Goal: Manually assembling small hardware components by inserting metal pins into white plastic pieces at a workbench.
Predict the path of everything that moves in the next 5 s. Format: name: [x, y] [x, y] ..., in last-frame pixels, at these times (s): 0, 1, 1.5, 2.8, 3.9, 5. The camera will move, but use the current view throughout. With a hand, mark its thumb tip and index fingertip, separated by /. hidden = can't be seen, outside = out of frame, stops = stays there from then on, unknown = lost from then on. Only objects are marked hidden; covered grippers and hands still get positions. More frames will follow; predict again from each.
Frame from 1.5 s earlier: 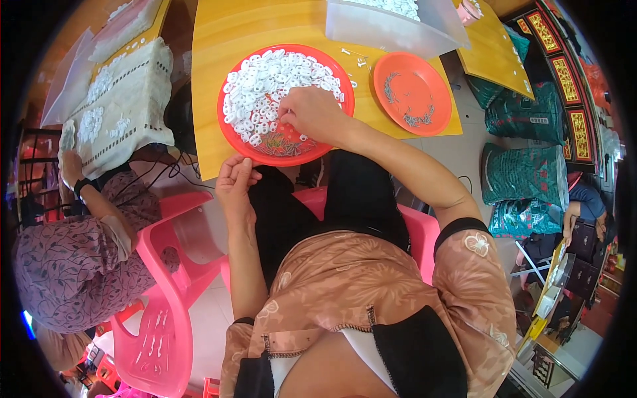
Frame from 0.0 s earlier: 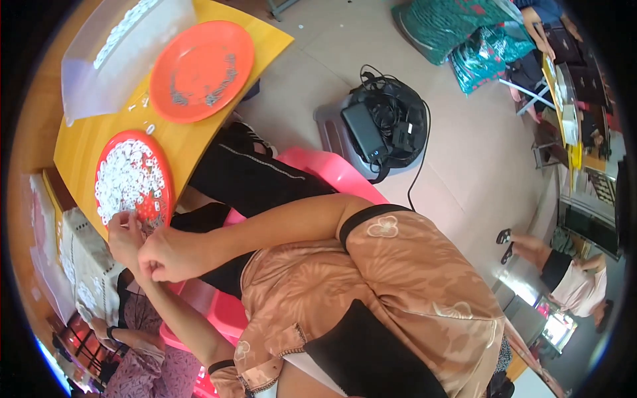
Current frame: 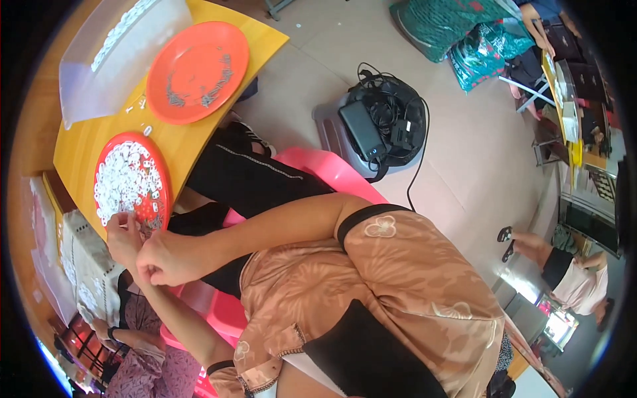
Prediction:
small white plastic insert: hidden hidden [168, 297] hidden [157, 275] [158, 276]
small metal pin: hidden hidden [174, 307] hidden [159, 274] [159, 274]
left hand: [132, 213]/[128, 216] [141, 275]/[133, 269] [172, 300]/[159, 296] [160, 286]/[149, 277] [161, 278]/[155, 272] [160, 279]/[155, 273]
right hand: [159, 278]/[154, 278] [155, 291]/[145, 293] [174, 299]/[166, 300] [176, 294]/[171, 289] [137, 212]/[142, 200] [140, 217]/[140, 205]

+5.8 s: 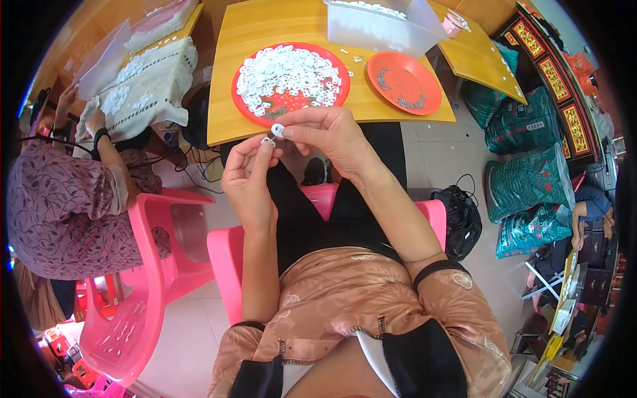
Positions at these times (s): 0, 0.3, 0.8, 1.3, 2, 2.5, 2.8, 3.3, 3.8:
small white plastic insert: [268, 141] [267, 142] [272, 155] [270, 157] [281, 160] [287, 157] [282, 150] [289, 131] hidden
white plastic housing: [278, 130] [276, 131] [278, 147] [272, 150] [283, 153] [288, 154] [283, 147] [289, 128] hidden
left hand: [269, 144]/[265, 137] [269, 144]/[264, 137] [276, 153]/[273, 136] [275, 156]/[281, 132] [269, 157]/[286, 129] [275, 154]/[295, 135] [273, 150]/[289, 130] [274, 148]/[279, 126] [244, 143]/[254, 135]
right hand: [289, 132]/[282, 123] [288, 135]/[281, 124] [292, 148]/[290, 134] [290, 148]/[295, 148] [286, 171]/[302, 161] [287, 169]/[300, 158] [292, 158]/[299, 152] [309, 120]/[298, 131] [340, 63]/[342, 64]

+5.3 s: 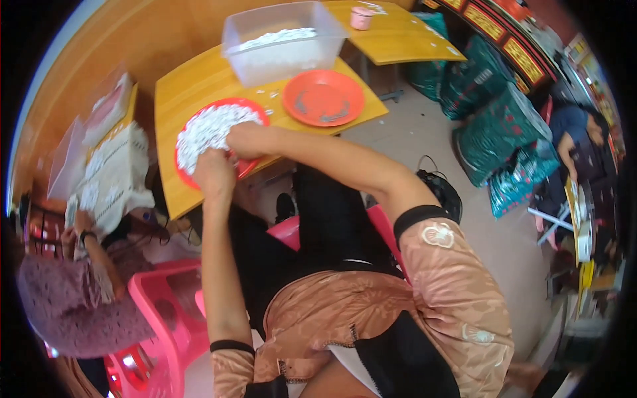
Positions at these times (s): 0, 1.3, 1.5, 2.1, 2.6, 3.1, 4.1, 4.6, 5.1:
small white plastic insert: hidden [235, 164] [232, 171] [233, 176] [232, 177] [234, 179] [237, 184] [235, 183] [164, 208]
small metal pin: hidden hidden [244, 168] [239, 175] [237, 180] [239, 180] [241, 183] [238, 183] [167, 208]
left hand: [233, 159]/[226, 157] [234, 168]/[231, 156] [231, 174]/[228, 162] [234, 179]/[229, 170] [231, 182]/[227, 171] [235, 184]/[229, 171] [238, 189]/[233, 178] [237, 189]/[233, 180] [165, 212]/[161, 206]
right hand: [240, 154]/[243, 148] [258, 162]/[252, 154] [252, 170]/[246, 156] [249, 174]/[239, 158] [248, 176]/[237, 160] [249, 176]/[238, 159] [253, 183]/[251, 177] [247, 185]/[243, 182] [196, 154]/[193, 150]

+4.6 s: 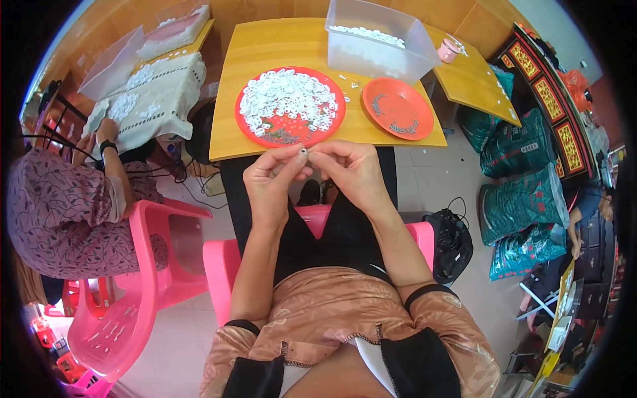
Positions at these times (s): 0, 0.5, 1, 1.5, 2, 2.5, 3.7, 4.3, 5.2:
small white plastic insert: [303, 151] [211, 146] [228, 143] [258, 145] [264, 148] [269, 152] [281, 168] [278, 167] [294, 181]
white plastic housing: hidden hidden hidden [274, 145] [281, 140] [282, 143] [288, 160] [280, 160] [296, 173]
small metal pin: [308, 152] [215, 147] [232, 144] [261, 147] [269, 148] [274, 151] hidden hidden hidden
left hand: [303, 157]/[301, 147] [211, 150]/[208, 143] [229, 148]/[226, 140] [253, 149]/[255, 138] [263, 153]/[261, 141] [271, 155]/[266, 144] [291, 173]/[295, 148] [283, 167]/[287, 147] [288, 180]/[304, 155]
right hand: [317, 157]/[312, 153] [259, 108]/[257, 103] [274, 106]/[273, 104] [280, 149]/[269, 141] [290, 142]/[279, 132] [292, 144]/[281, 134] [301, 161]/[311, 149] [294, 157]/[295, 178] [300, 186]/[311, 177]

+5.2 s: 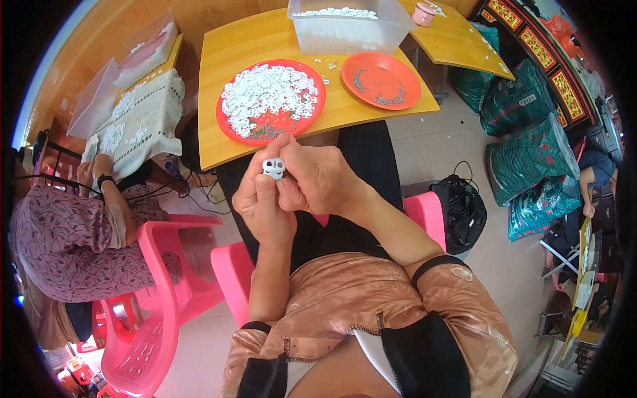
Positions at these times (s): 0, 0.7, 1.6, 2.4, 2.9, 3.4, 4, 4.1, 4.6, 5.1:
small white plastic insert: [274, 172] [266, 156] [282, 151] hidden hidden hidden hidden hidden hidden hidden
white plastic housing: [274, 164] [265, 153] [282, 149] hidden hidden hidden hidden hidden hidden hidden
small white plastic insert: hidden hidden hidden hidden hidden hidden [254, 146] [249, 145] [238, 148] [239, 147]
left hand: [266, 173]/[280, 145] [252, 162]/[263, 140] [272, 149]/[268, 132] [219, 152]/[218, 141] [222, 151]/[222, 141] [237, 149]/[237, 139] [259, 150]/[252, 139] [254, 151]/[248, 142] [241, 151]/[234, 146] [239, 151]/[237, 144]
right hand: [282, 177]/[290, 166] [277, 156]/[276, 160] [285, 145]/[278, 156] [305, 75]/[308, 73] [289, 109]/[294, 104] [287, 109]/[291, 105] [264, 137]/[252, 126] [265, 131]/[255, 123] [297, 107]/[298, 106] [280, 111]/[283, 109]

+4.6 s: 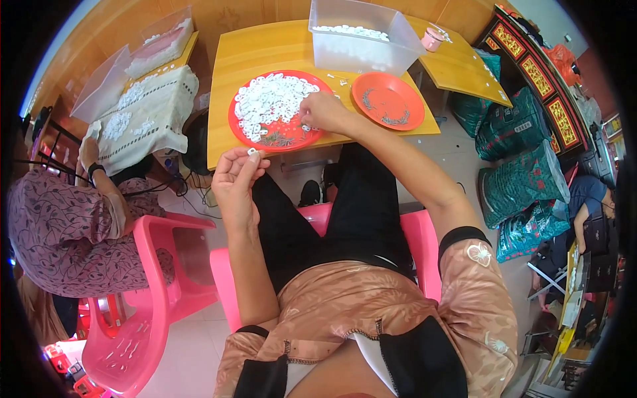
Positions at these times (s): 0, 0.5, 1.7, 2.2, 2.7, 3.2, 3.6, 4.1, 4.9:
small white plastic insert: [253, 152] [255, 151] [275, 156] [279, 156] [284, 154] [289, 155] [249, 150] [242, 153] [251, 155]
small metal pin: hidden hidden [283, 158] [284, 158] [290, 154] [293, 156] [253, 151] [246, 154] [255, 156]
left hand: [256, 155]/[250, 149] [254, 155]/[252, 148] [275, 160]/[271, 151] [281, 158]/[279, 151] [285, 156]/[282, 150] [290, 158]/[288, 151] [250, 152]/[249, 147] [243, 155]/[243, 149] [247, 158]/[249, 151]
right hand: [309, 119]/[310, 118] [294, 121]/[297, 119] [296, 154]/[298, 137] [295, 154]/[302, 142] [303, 154]/[302, 148] [305, 155]/[302, 150] [266, 101]/[271, 97] [264, 103]/[260, 99] [282, 147]/[271, 140]

